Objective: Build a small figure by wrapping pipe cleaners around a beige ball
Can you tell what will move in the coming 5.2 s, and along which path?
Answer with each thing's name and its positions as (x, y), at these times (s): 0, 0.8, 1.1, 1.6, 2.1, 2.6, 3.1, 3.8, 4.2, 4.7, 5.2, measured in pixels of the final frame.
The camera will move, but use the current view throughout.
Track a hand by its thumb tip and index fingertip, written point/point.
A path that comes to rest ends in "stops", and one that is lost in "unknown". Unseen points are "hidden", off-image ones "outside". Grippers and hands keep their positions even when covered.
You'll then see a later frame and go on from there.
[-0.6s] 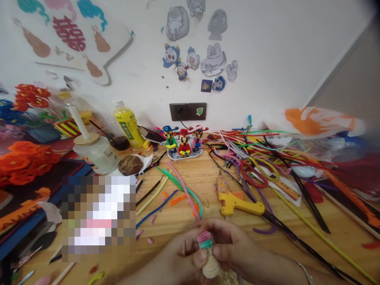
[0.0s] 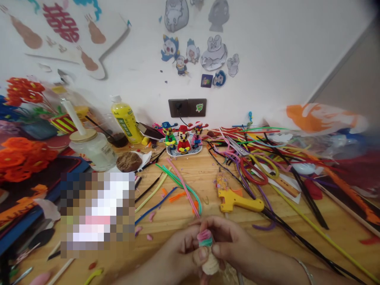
beige, teal and pink pipe cleaner figure: (208, 251) (208, 253) (209, 255) (209, 255) (203, 241) (202, 237) (198, 227) (200, 227) (199, 232) (200, 235) (204, 242)
left hand: (213, 251)/(220, 258) (213, 254)/(230, 254) (215, 258)/(227, 262) (215, 259)/(224, 265) (206, 251)/(214, 238) (203, 245)/(207, 235) (201, 235)/(201, 228) (203, 238)/(200, 223) (204, 242)/(200, 233) (201, 243)/(203, 237) (199, 249)/(208, 244)
right hand: (213, 257)/(203, 238) (217, 258)/(194, 240) (215, 259)/(196, 243) (218, 257)/(195, 242) (225, 224)/(212, 228) (223, 213)/(222, 225) (208, 255)/(204, 224) (211, 238)/(207, 218) (211, 243)/(203, 227) (213, 240)/(210, 231) (216, 245)/(208, 230)

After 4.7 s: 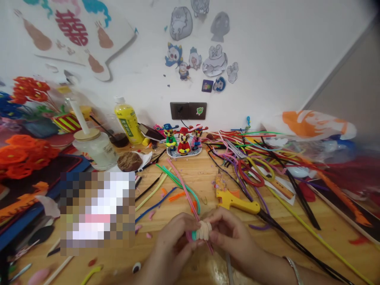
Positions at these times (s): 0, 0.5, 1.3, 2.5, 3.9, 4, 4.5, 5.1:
beige, teal and pink pipe cleaner figure: (199, 232) (203, 238) (203, 238) (200, 234) (197, 236) stops
left hand: (200, 240)/(202, 234) (197, 246)/(207, 241) (199, 247)/(207, 240) (202, 242)/(200, 234) (203, 245)/(199, 237) (202, 246)/(199, 240) (201, 247)/(200, 237) (204, 246)/(204, 227)
right hand: (212, 236)/(209, 228) (214, 240)/(206, 227) (210, 245)/(203, 236) (208, 241)/(202, 233) (209, 241)/(198, 234) (209, 242)/(198, 233) (210, 243)/(202, 232) (208, 244)/(203, 233)

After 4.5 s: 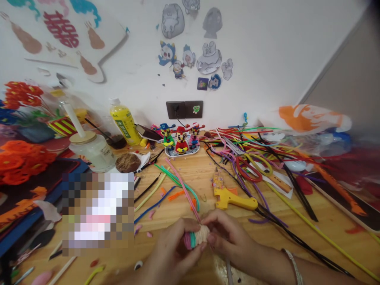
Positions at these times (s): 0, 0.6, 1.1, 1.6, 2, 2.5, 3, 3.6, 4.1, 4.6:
beige, teal and pink pipe cleaner figure: (197, 237) (196, 235) (197, 236) (198, 237) (197, 238) (192, 209) (196, 215) (196, 224) (197, 231) (198, 241)
left hand: (200, 244)/(199, 234) (204, 242)/(203, 224) (200, 243)/(205, 229) (200, 243)/(207, 237) (199, 245)/(206, 234) (192, 213)/(196, 207) (199, 224)/(196, 207) (191, 208)/(196, 212) (201, 225)/(204, 216) (200, 234)/(204, 207)
right hand: (209, 239)/(201, 229) (207, 240)/(202, 230) (207, 240)/(201, 232) (206, 238)/(201, 230) (204, 235)/(201, 225) (210, 217)/(199, 213) (205, 222)/(203, 212) (203, 233)/(199, 225) (202, 234)/(200, 218) (206, 229)/(197, 226)

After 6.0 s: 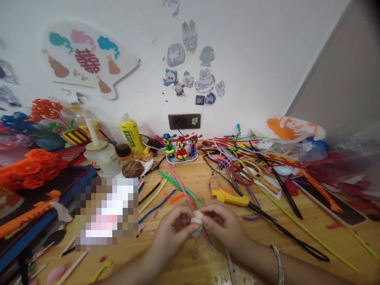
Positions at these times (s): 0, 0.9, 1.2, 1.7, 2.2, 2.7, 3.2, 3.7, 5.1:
beige, teal and pink pipe cleaner figure: (197, 222) (196, 218) (197, 220) (198, 224) (200, 231) (195, 224) (194, 223) (196, 225) (199, 217)
left hand: (199, 226)/(194, 220) (198, 218)/(189, 215) (198, 220)/(191, 215) (200, 224)/(192, 222) (202, 225)/(203, 215) (196, 218)/(195, 214) (195, 214)/(193, 213) (198, 218)/(190, 218) (200, 223)/(198, 212)
right hand: (202, 218)/(198, 216) (203, 218)/(199, 217) (205, 222)/(204, 226) (204, 224)/(199, 224) (203, 230)/(196, 230) (207, 224)/(200, 228) (204, 225)/(201, 236) (207, 224)/(204, 235) (204, 220)/(200, 214)

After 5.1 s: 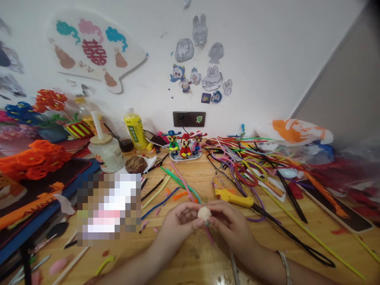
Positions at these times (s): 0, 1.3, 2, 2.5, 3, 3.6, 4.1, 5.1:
beige, teal and pink pipe cleaner figure: (204, 215) (204, 218) (206, 223) (193, 204) (187, 198) (190, 200) (190, 200) (206, 230)
yellow hot glue gun: (226, 196) (226, 196) (226, 196) (222, 194) (233, 196) (231, 201) (231, 201) (219, 194)
left hand: (205, 221)/(203, 211) (207, 222)/(205, 214) (208, 223)/(208, 215) (195, 203)/(194, 199) (189, 198)/(189, 193) (192, 201)/(192, 195) (192, 201)/(192, 195) (205, 221)/(215, 227)
right hand: (209, 219)/(205, 212) (210, 217)/(209, 218) (213, 212)/(211, 221) (236, 201)/(224, 191) (225, 203)/(222, 202) (222, 208)/(220, 209) (221, 209)/(219, 208) (213, 212)/(207, 207)

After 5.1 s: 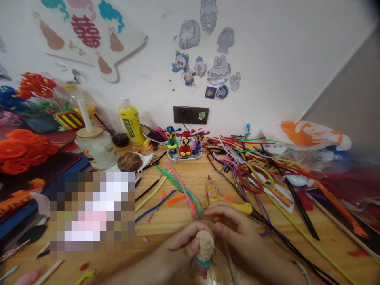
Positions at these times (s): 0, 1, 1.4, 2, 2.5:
left hand: (204, 239)/(215, 246) (204, 245)/(216, 243) (207, 244)/(216, 248) (204, 242)/(217, 239) (204, 240)/(216, 239)
right hand: (214, 226)/(206, 218) (216, 247)/(205, 236) (213, 243)/(210, 238) (214, 245)/(204, 237) (214, 246)/(204, 240)

